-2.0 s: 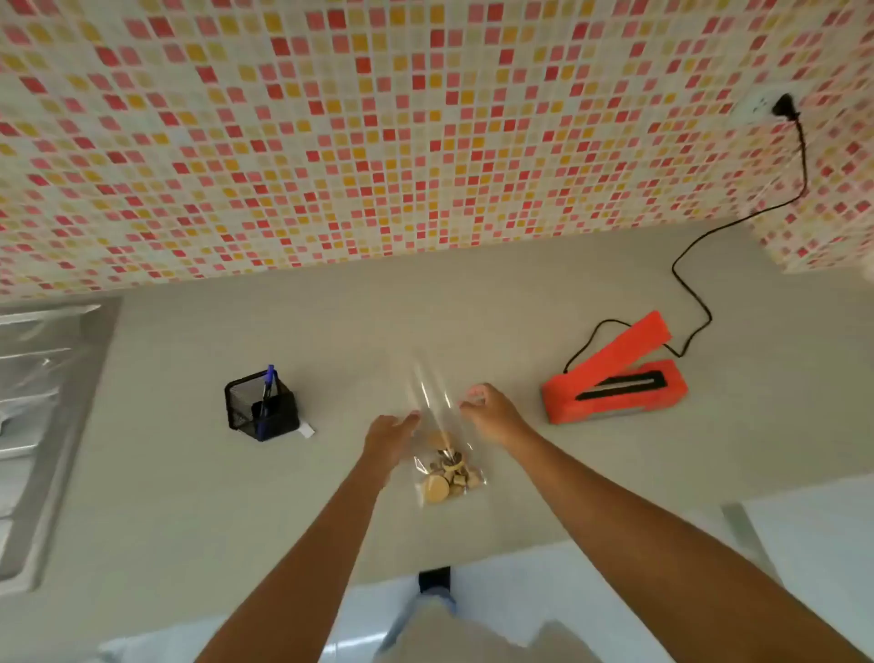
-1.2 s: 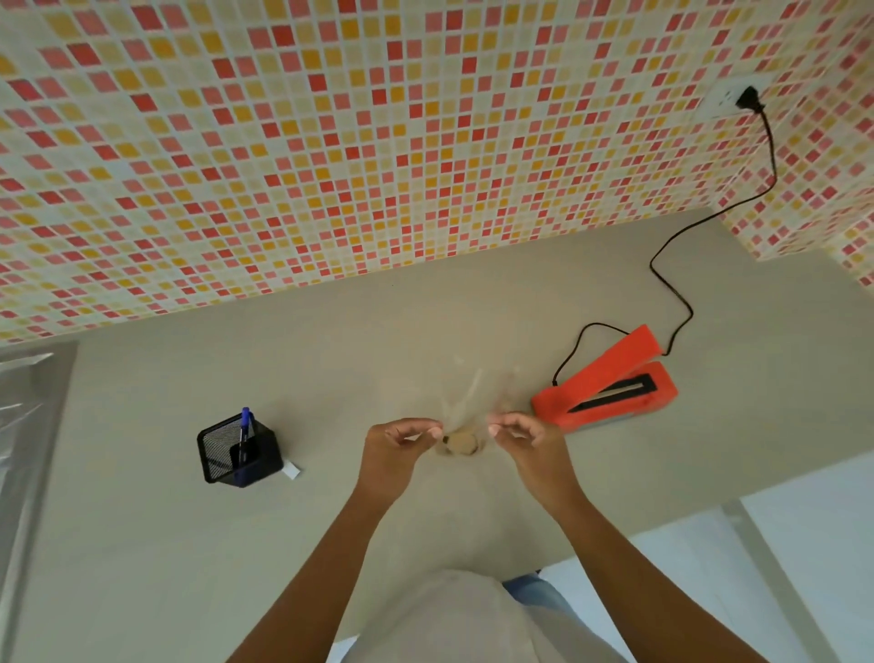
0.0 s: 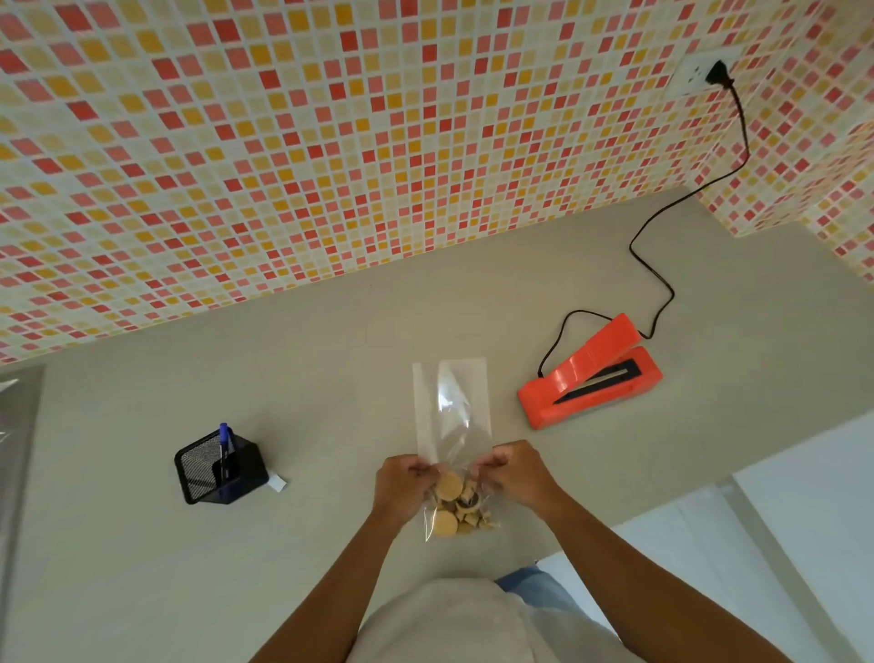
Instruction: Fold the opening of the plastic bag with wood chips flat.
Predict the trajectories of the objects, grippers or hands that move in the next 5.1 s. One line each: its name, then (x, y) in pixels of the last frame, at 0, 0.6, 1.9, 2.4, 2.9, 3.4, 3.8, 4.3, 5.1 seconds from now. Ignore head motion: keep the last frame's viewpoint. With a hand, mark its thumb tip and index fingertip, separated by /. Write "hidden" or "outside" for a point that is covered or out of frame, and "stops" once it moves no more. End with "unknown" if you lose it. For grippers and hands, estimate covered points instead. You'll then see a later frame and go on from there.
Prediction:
left hand: (446, 470)/(438, 478) (444, 469)/(421, 479) (444, 467)/(398, 409) (445, 465)/(383, 411) (442, 462)/(421, 416) (442, 465)/(420, 420) (443, 465)/(420, 417) (446, 466)/(421, 420) (443, 457)/(390, 395)
right hand: (475, 478)/(472, 475) (477, 477)/(493, 459) (460, 379)/(449, 381) (436, 408)/(423, 433) (455, 363)/(437, 379) (472, 434)/(450, 453) (485, 404)/(461, 422) (472, 408)/(474, 396) (454, 418)/(453, 418)

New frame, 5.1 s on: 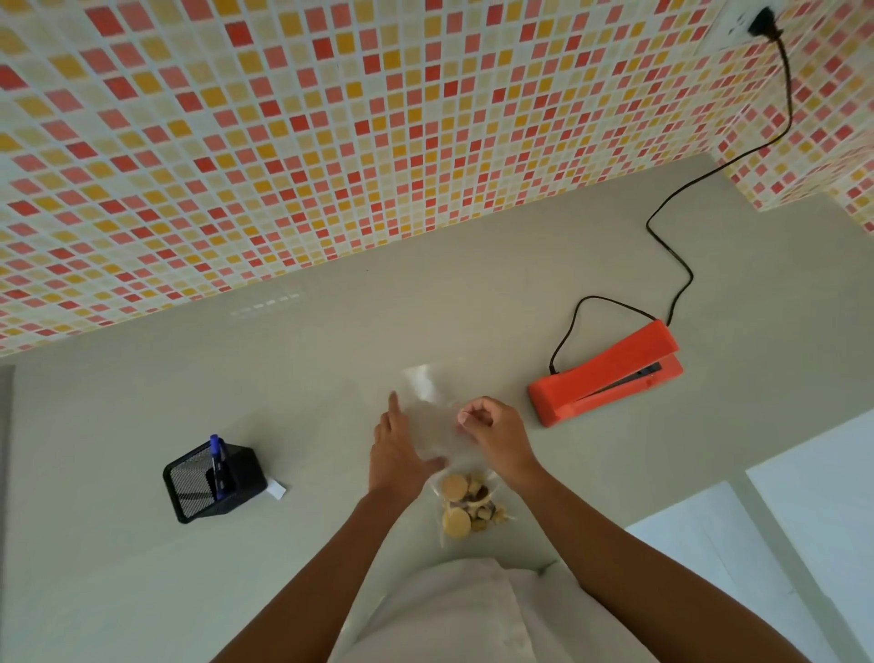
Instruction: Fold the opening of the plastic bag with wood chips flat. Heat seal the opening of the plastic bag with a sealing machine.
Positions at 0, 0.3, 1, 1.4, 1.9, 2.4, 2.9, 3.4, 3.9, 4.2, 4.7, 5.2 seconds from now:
clear plastic bag of wood chips: (455, 458) (459, 462) (550, 464) (634, 473) (668, 448) (658, 453) stops
orange heat sealer with hinged lid: (606, 375) (606, 375) (606, 375) (606, 375) (606, 375) (606, 375) (606, 375) (606, 375) (606, 375) (606, 375) (606, 375) (655, 379)
left hand: (451, 461)/(393, 395) (443, 431)/(441, 422) (534, 473)/(549, 469) (618, 475)/(631, 471) (635, 414)/(650, 420) (623, 409)/(632, 414) (613, 407)/(631, 410) (619, 399)/(630, 411) (615, 406)/(634, 413) stops
right hand: (462, 420)/(461, 420) (472, 422)/(471, 422) (582, 462)/(573, 471) (667, 455)/(658, 473) (680, 402)/(674, 424) (661, 399)/(658, 421) (666, 394)/(661, 421) (662, 388)/(661, 411) (662, 392)/(656, 412) (663, 393)/(658, 412) (679, 343)/(698, 373) (668, 320)/(662, 308)

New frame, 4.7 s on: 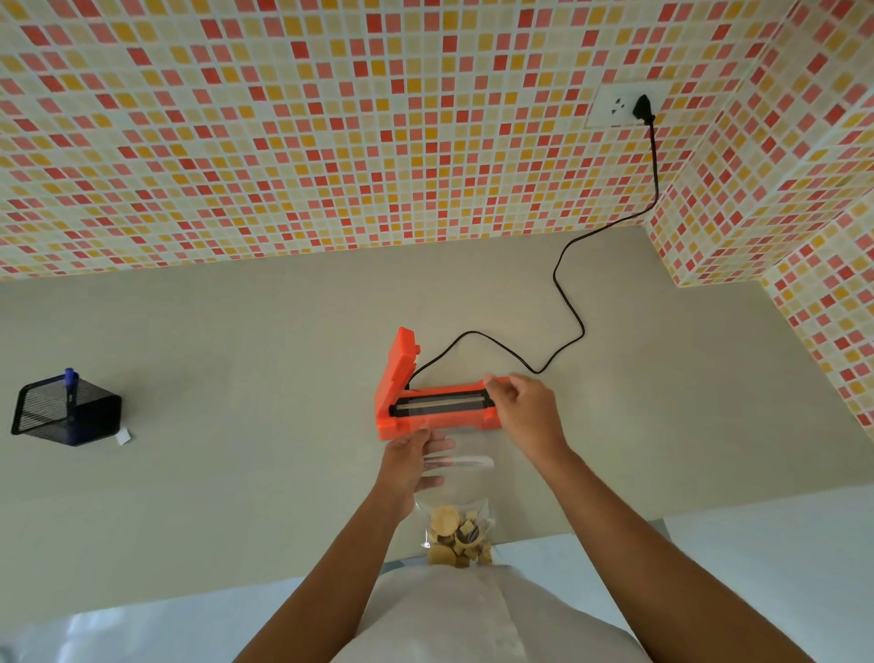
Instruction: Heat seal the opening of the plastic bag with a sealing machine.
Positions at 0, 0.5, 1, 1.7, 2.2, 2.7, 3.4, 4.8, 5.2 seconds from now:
right hand: (488, 374)/(502, 408) (394, 325)/(411, 319) (443, 338)/(446, 338) (461, 348)/(470, 349) (478, 356)/(487, 358) (491, 365)/(499, 366) (496, 380)/(503, 381) (498, 383)/(514, 401) (498, 383)/(514, 399)

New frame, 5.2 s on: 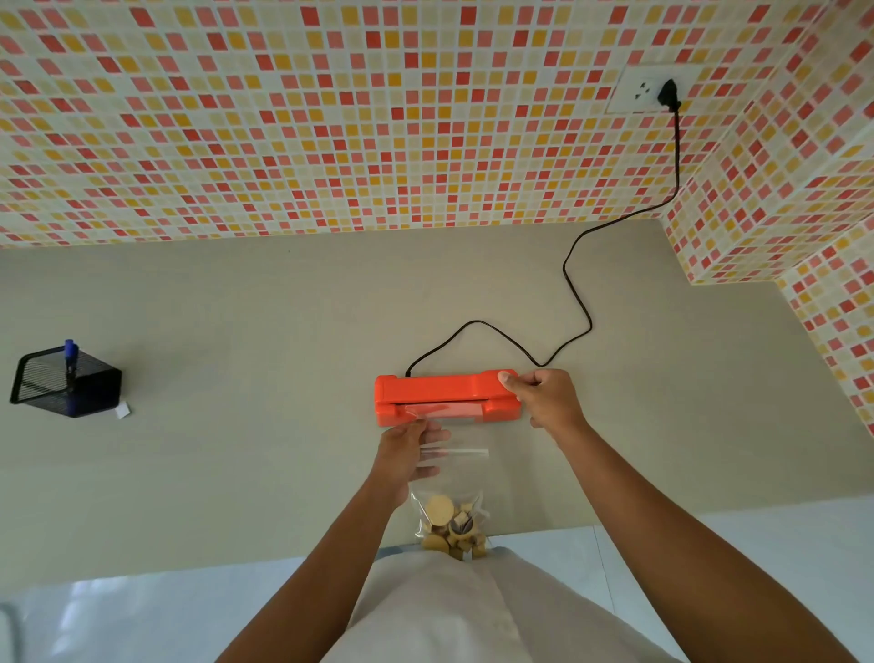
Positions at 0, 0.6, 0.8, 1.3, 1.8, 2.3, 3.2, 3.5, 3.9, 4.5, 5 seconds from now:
clear plastic bag of wood chips: (451, 480) (450, 478) (450, 478) (450, 481) (450, 481) (449, 482) (447, 460) (446, 451) (439, 443) (326, 453) (190, 418)
orange heat sealer with hinged lid: (448, 398) (447, 391) (446, 389) (432, 393) (429, 394) (439, 392) stops
left hand: (422, 420)/(441, 430) (423, 417)/(442, 430) (422, 417)/(443, 430) (422, 415)/(443, 429) (423, 418)/(443, 429) (422, 413)/(442, 428) (416, 408)/(440, 414) (416, 397)/(436, 406) (418, 408)/(436, 417) (299, 431)/(322, 436) (176, 373)/(201, 383)
right hand: (500, 375)/(516, 392) (498, 353)/(510, 369) (472, 345)/(483, 349) (380, 330)/(408, 332) (363, 330)/(366, 336) (476, 419)/(482, 452) (467, 407)/(461, 410) (469, 403)/(461, 403) (473, 429)/(469, 423) (366, 453)/(362, 446) (248, 414)/(239, 407)

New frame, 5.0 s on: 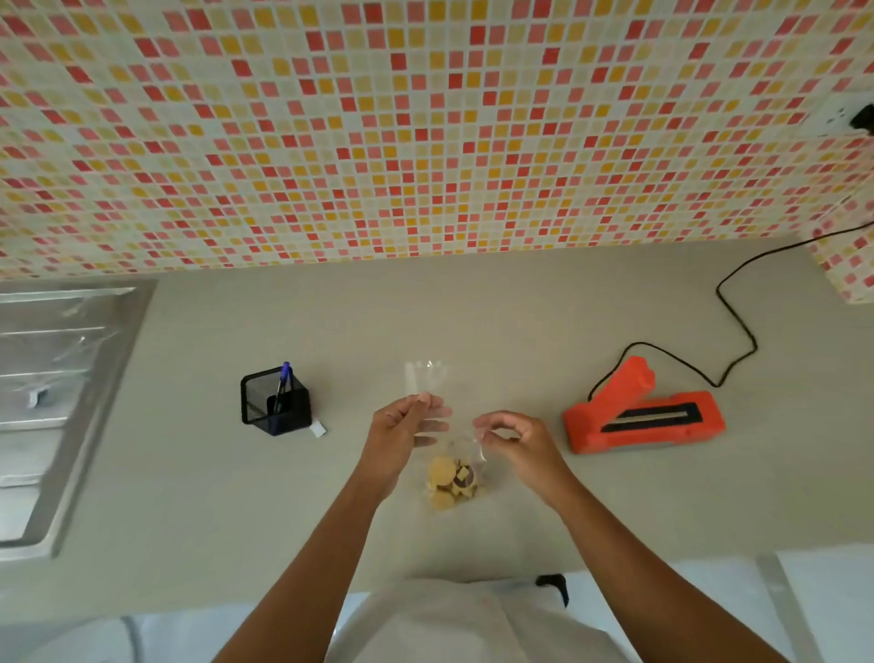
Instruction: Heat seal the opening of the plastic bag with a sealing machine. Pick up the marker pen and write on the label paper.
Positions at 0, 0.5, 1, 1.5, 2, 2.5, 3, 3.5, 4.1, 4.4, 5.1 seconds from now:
clear plastic bag of wood chips: (448, 440) (428, 412) stops
blue marker pen: (281, 388) (281, 388) (281, 388) (281, 388) (288, 375) (268, 360) (344, 366) (363, 369) (395, 397) (401, 401) (400, 405)
small blue marker cap: hidden hidden hidden hidden hidden hidden (275, 369) (303, 374) (328, 378) stops
left hand: (426, 397)/(442, 406) (401, 394)/(405, 391) (410, 406)/(408, 405) (386, 387)/(378, 383) (283, 369)/(282, 356) (258, 341)/(256, 343) (285, 373)/(293, 372) (310, 372)/(289, 394) (325, 372)/(325, 375) (324, 369)/(329, 368) (329, 379)/(326, 382)
right hand: (480, 436)/(474, 428) (455, 411)/(449, 404) (457, 402)/(464, 405) (446, 394)/(460, 377) (333, 408)/(330, 407) (290, 376)/(277, 394) (303, 357)/(299, 365) (335, 356)/(318, 371) (367, 385)/(355, 397) (372, 389)/(362, 402) (373, 391)/(363, 410)

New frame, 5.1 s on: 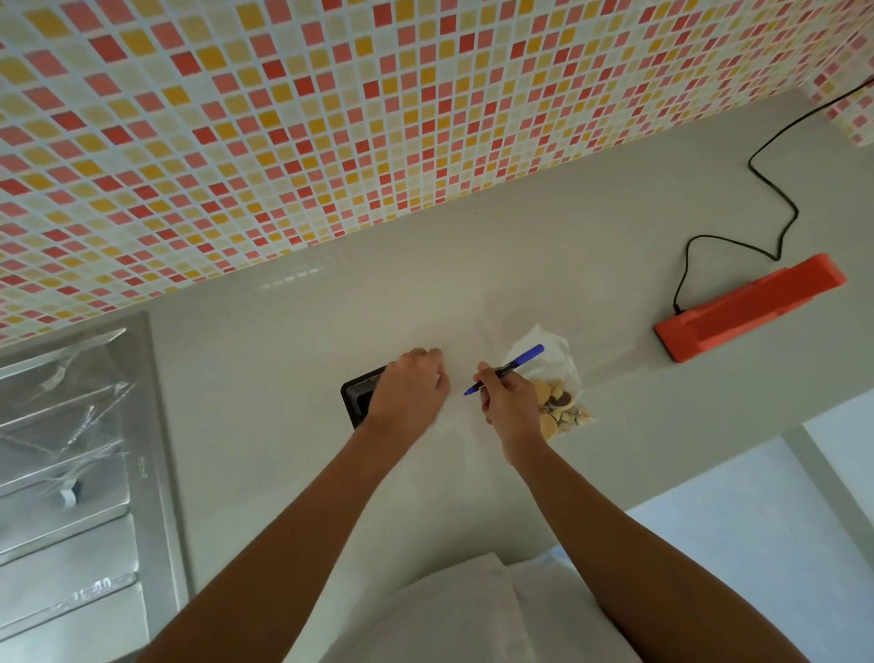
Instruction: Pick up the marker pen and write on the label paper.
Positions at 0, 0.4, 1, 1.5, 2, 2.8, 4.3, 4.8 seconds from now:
blue marker pen: (504, 369) (516, 376) (503, 384) (489, 393) (474, 392) (461, 409) (478, 398) (470, 405)
left hand: (440, 368)/(434, 371) (433, 432)/(438, 413) (411, 485)/(425, 448) (409, 473)/(426, 442) (423, 437)/(431, 435) (423, 438)/(430, 437) (433, 454)/(435, 446) (436, 437)/(435, 447)
right hand: (483, 365)/(474, 387) (492, 375)/(486, 398) (483, 374)/(470, 382) (460, 378)/(445, 391) (449, 385)/(447, 416) (435, 408)/(447, 438) (456, 389)/(456, 421) (449, 396)/(455, 428)

